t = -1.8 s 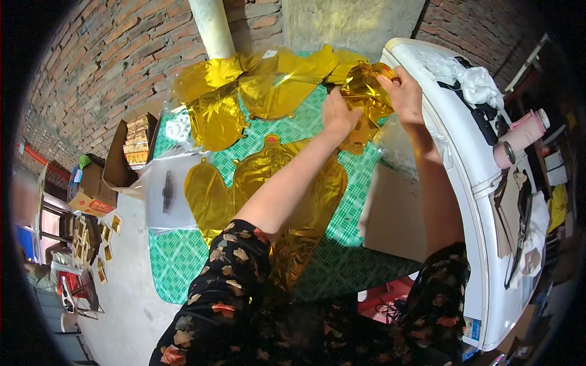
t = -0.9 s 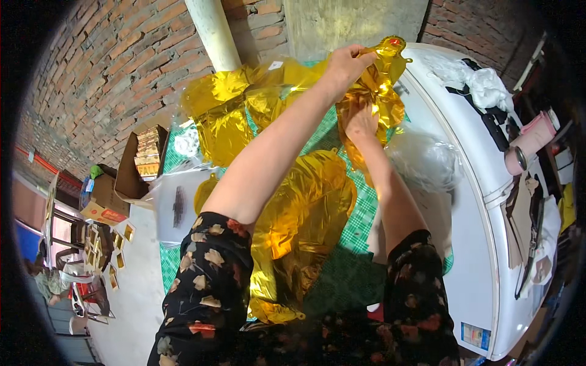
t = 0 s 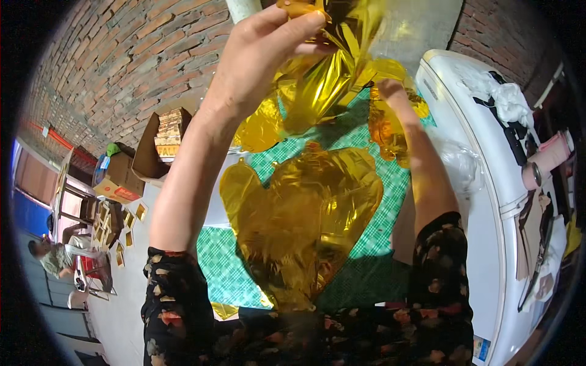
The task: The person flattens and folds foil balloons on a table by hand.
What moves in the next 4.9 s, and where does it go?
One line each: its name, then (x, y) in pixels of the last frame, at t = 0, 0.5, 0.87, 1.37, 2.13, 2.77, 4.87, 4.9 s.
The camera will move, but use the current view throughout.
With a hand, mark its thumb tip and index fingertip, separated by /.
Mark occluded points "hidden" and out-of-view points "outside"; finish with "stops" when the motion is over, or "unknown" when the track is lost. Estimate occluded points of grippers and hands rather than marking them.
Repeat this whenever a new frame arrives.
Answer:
gold foil balloon with red valve: (331, 62) (288, 71) (257, 134) (293, 222) (299, 236) (299, 234) (309, 234) (308, 234)
right hand: (377, 85)/(380, 87) (293, 136)/(291, 144) (310, 143)/(299, 131) (315, 146)/(323, 148) (291, 160)/(300, 151) (286, 159)/(294, 155) (287, 157)/(291, 149) (287, 154)/(290, 146)

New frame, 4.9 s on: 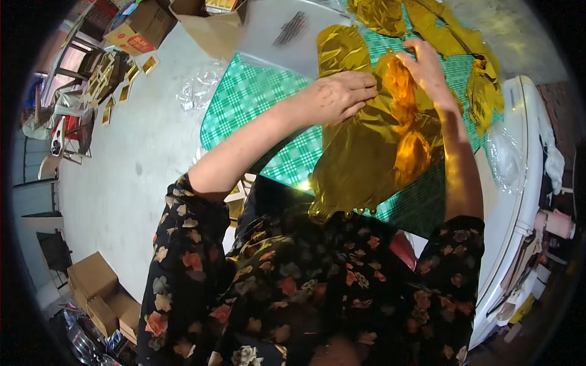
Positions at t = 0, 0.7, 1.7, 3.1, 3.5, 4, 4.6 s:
gold foil balloon with red valve: (382, 135) (381, 135) (382, 133) (384, 125) stops
left hand: (364, 103)/(377, 90) (345, 115)/(352, 101) (343, 116)/(350, 104) (373, 91)/(382, 68) (375, 90)/(380, 67) (382, 75)/(389, 56) (378, 57)/(385, 53)
right hand: (397, 54)/(402, 49) (377, 184)/(383, 155) (374, 184)/(382, 153) (361, 189)/(382, 157) (360, 184)/(382, 153) (362, 181)/(383, 151) unknown

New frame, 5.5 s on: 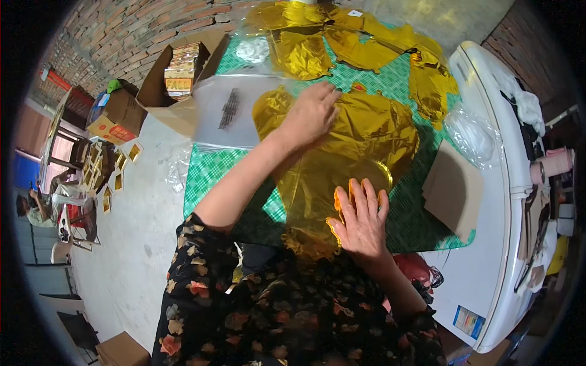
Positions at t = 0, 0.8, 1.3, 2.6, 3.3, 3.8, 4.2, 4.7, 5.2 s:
gold foil balloon with red valve: (343, 160) (349, 169) (348, 168) (343, 173) (340, 172) (341, 172) (337, 174) stops
right hand: (332, 220)/(342, 188) (398, 118)/(413, 116) (392, 99)/(404, 92) (367, 125)/(367, 105) (365, 124)/(365, 106) (366, 126)/(366, 108) (365, 120)/(366, 104) (368, 122)/(368, 107) (374, 152)/(375, 146)

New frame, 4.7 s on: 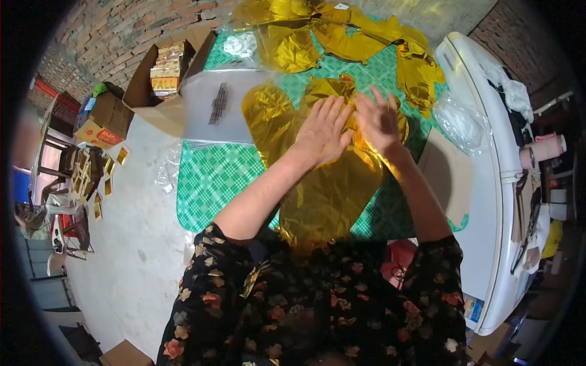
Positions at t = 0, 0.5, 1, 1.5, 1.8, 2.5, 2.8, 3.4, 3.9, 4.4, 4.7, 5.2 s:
left hand: (352, 133)/(347, 105) (347, 132)/(347, 106) (354, 132)/(354, 105) (342, 138)/(342, 117) (346, 133)/(344, 111) (336, 130)/(340, 108) (340, 125)/(349, 113) (347, 132)/(351, 114) (340, 127)/(347, 109) (341, 133)/(350, 106) (337, 103)/(339, 82) (325, 111)/(303, 90)
right hand: (358, 112)/(357, 98) (365, 142)/(366, 136) (401, 115)/(410, 117) (350, 89)/(347, 91) (382, 130)/(383, 121) (377, 146)/(377, 128) (348, 152)/(352, 129) (356, 144)/(358, 121) (350, 142)/(351, 121) stops

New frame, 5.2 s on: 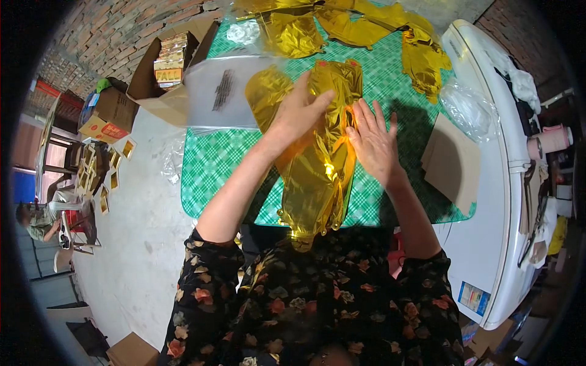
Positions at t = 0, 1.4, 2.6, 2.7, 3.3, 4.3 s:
left hand: (329, 95)/(306, 76) (307, 174)/(305, 153) (281, 226)/(273, 206) (281, 226)/(274, 206) (280, 226)/(277, 209) (273, 217)/(278, 207)
right hand: (352, 129)/(359, 104) (351, 128)/(354, 100) (354, 129)/(353, 106) (354, 129)/(353, 106) (350, 130)/(354, 105) (317, 244)/(306, 218)

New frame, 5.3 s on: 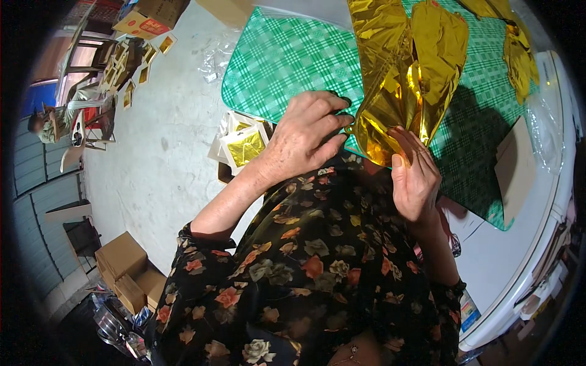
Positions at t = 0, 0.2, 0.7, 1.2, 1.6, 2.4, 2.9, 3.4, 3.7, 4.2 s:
left hand: (340, 137)/(347, 122) (341, 138)/(345, 125) (345, 132)/(346, 121) (350, 139)/(354, 121) (351, 134)/(352, 124) (365, 124)/(360, 117) (367, 126)/(363, 115) (361, 169)/(370, 147) (360, 167)/(371, 147) (354, 164)/(364, 146)
right hand: (394, 154)/(396, 132) (392, 153)/(393, 133) (394, 153)/(394, 131) (387, 160)/(385, 132) (392, 154)/(384, 139) (386, 157)/(386, 137) (395, 147)/(392, 133) (401, 148)/(397, 131) (410, 154)/(402, 139) (410, 160)/(409, 147)

